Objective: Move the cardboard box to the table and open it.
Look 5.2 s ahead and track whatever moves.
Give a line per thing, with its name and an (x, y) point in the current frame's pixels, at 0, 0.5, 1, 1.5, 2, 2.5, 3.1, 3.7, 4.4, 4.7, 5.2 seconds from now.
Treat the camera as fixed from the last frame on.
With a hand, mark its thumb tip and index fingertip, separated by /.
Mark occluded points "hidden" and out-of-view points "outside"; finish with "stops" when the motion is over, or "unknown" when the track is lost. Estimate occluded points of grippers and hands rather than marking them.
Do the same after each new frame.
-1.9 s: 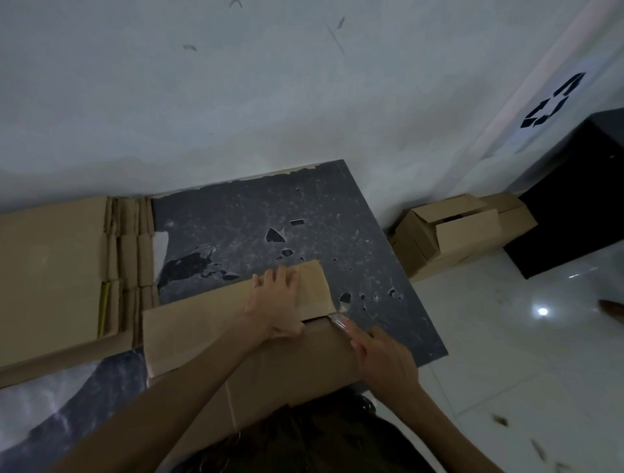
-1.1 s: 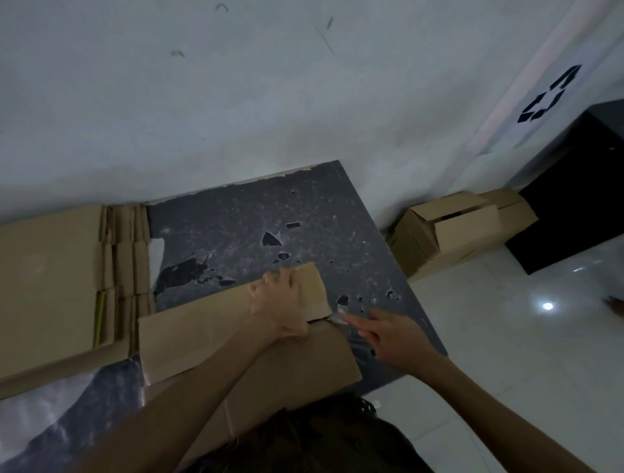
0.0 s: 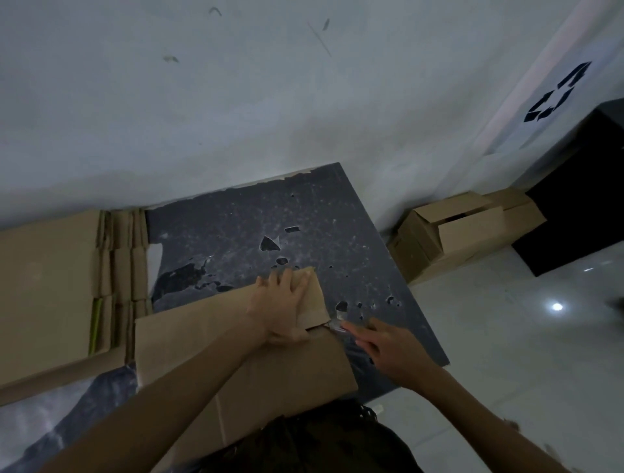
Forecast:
green utility knife: (345, 331) (341, 321) (343, 297) (340, 295) (348, 317) (338, 310) (346, 310) (205, 336) (53, 459) (50, 443) (9, 418)
left hand: (310, 332)/(308, 268) (309, 331)/(306, 273) (307, 324)/(302, 286) (322, 339)/(311, 327) (323, 343)/(308, 335) (322, 342)/(303, 341) (318, 332)/(310, 336) (232, 325)/(235, 326) (117, 425)/(128, 378) (112, 414)/(133, 364) (84, 399)/(125, 347)
right hand: (360, 337)/(343, 312) (339, 324)/(328, 318) (322, 310)/(336, 300) (313, 314)/(340, 285) (360, 310)/(358, 311) (348, 297)/(332, 299) (354, 308)/(341, 309) (240, 336)/(235, 344) (192, 357)/(141, 322) (178, 368)/(147, 319) (179, 371)/(155, 323)

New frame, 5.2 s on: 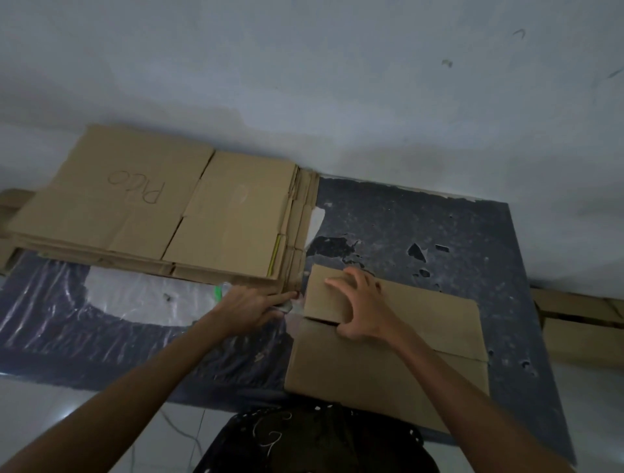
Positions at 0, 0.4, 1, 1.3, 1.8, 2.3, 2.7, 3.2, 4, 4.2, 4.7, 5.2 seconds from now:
brown cardboard box marked Pico: (390, 341) (389, 341) (390, 345) (386, 345) (385, 344) (387, 343) (387, 348) (387, 350) (438, 307) (460, 279) (460, 294) (488, 299)
green utility knife: (271, 304) (249, 310) (283, 314) (278, 321) (272, 338) (239, 348) (228, 369) stops
left hand: (285, 313)/(299, 285) (259, 310)/(253, 310) (285, 308)/(274, 319) (279, 314)/(265, 324) (274, 328)/(264, 344) (245, 347)/(243, 338) (297, 295)/(306, 305) (373, 293)/(338, 242) (383, 269)/(356, 202) (407, 272)/(381, 221) (400, 351)/(374, 290) (412, 214)/(421, 198)
right hand: (336, 327)/(327, 277) (324, 314)/(326, 279) (295, 337)/(311, 328) (290, 344)/(306, 333) (292, 340)/(298, 329) (289, 347)/(302, 331) (380, 376)/(388, 360) (397, 471)/(427, 385) (492, 312)/(534, 270) (532, 293)/(561, 260) (543, 378)/(542, 356) (358, 275)/(411, 237)

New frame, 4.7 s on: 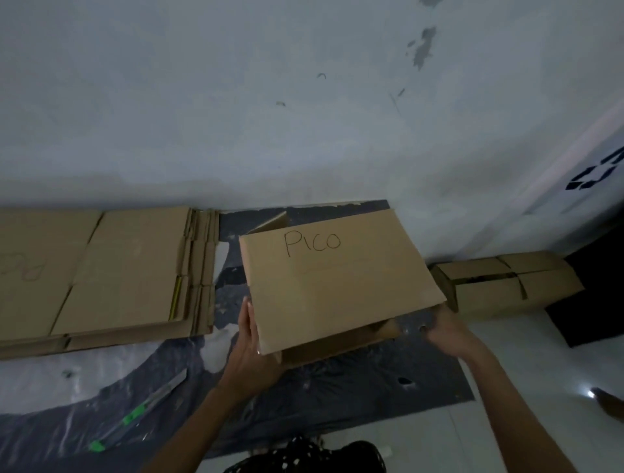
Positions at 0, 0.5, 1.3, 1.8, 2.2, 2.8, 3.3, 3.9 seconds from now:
brown cardboard box marked Pico: (336, 285) (342, 282) (328, 283) (312, 278) (302, 278) (293, 273) (314, 277) (335, 267)
left hand: (296, 350)/(265, 302) (269, 229)/(279, 214) (264, 326)/(249, 342) (301, 392)/(316, 387) (254, 377)/(254, 371) (264, 260)/(220, 227) (211, 288)/(220, 273) (242, 313)/(245, 273)
right hand: (416, 334)/(411, 316) (228, 292)/(271, 248) (300, 347)/(292, 294) (281, 339)/(294, 269) (308, 338)/(316, 284) (279, 321)/(278, 276) (355, 340)/(334, 273) (331, 272)/(348, 281)

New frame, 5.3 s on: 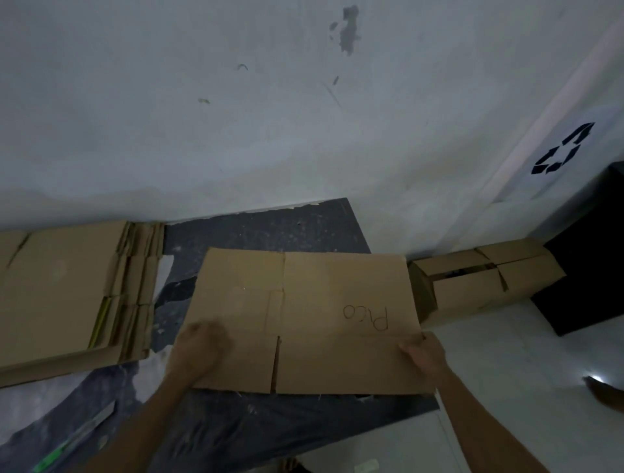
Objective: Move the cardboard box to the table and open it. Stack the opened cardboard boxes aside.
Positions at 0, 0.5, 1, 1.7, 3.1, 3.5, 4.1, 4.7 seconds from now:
brown cardboard box marked Pico: (307, 322) (304, 321) (90, 295) (39, 303) hidden hidden (25, 306) (25, 306)
left hand: (230, 351)/(212, 340) (173, 336)/(155, 330) outside outside outside outside outside outside
right hand: (398, 346)/(419, 336) (407, 331)/(422, 318) (181, 280)/(192, 265) (66, 290)/(97, 283) outside outside outside outside

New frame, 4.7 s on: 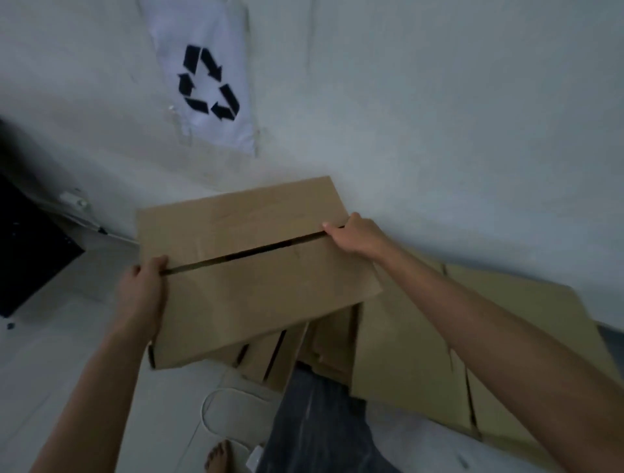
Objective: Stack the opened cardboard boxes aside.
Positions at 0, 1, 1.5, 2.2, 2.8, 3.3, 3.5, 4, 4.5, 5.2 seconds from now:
brown cardboard box marked Pico: (255, 268) (586, 399) outside outside outside outside outside outside outside outside
left hand: (160, 256)/(161, 265) (522, 359)/(499, 349) outside outside outside outside outside outside outside outside
right hand: (324, 222)/(351, 218) outside outside outside outside outside outside outside outside outside

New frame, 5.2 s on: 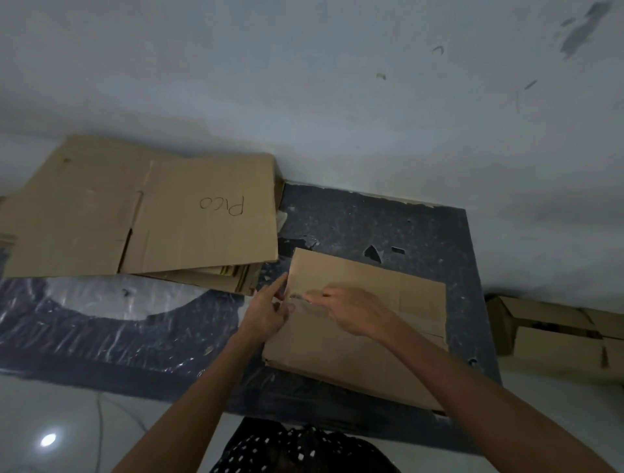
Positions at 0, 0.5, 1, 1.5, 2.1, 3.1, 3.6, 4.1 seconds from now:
green utility knife: (314, 300) (317, 303) (346, 312) (472, 348) (460, 354) (460, 359) stops
brown cardboard box marked Pico: (363, 324) (362, 324) (361, 325) (357, 323) (351, 323) (348, 324) (345, 329) (346, 338)
left hand: (290, 303)/(284, 271) (292, 303)/(294, 270) (292, 302)/(295, 270) (294, 299)/(294, 271) (405, 335)/(401, 274) (410, 328)/(423, 279) (409, 331)/(422, 284) (411, 339)/(422, 285)
right hand: (331, 298)/(299, 289) (344, 299)/(308, 294) (368, 305)/(338, 299) (491, 374)/(440, 331) (461, 354)/(446, 335) (471, 364)/(454, 349) (457, 363)/(447, 352) (465, 366)/(455, 351)

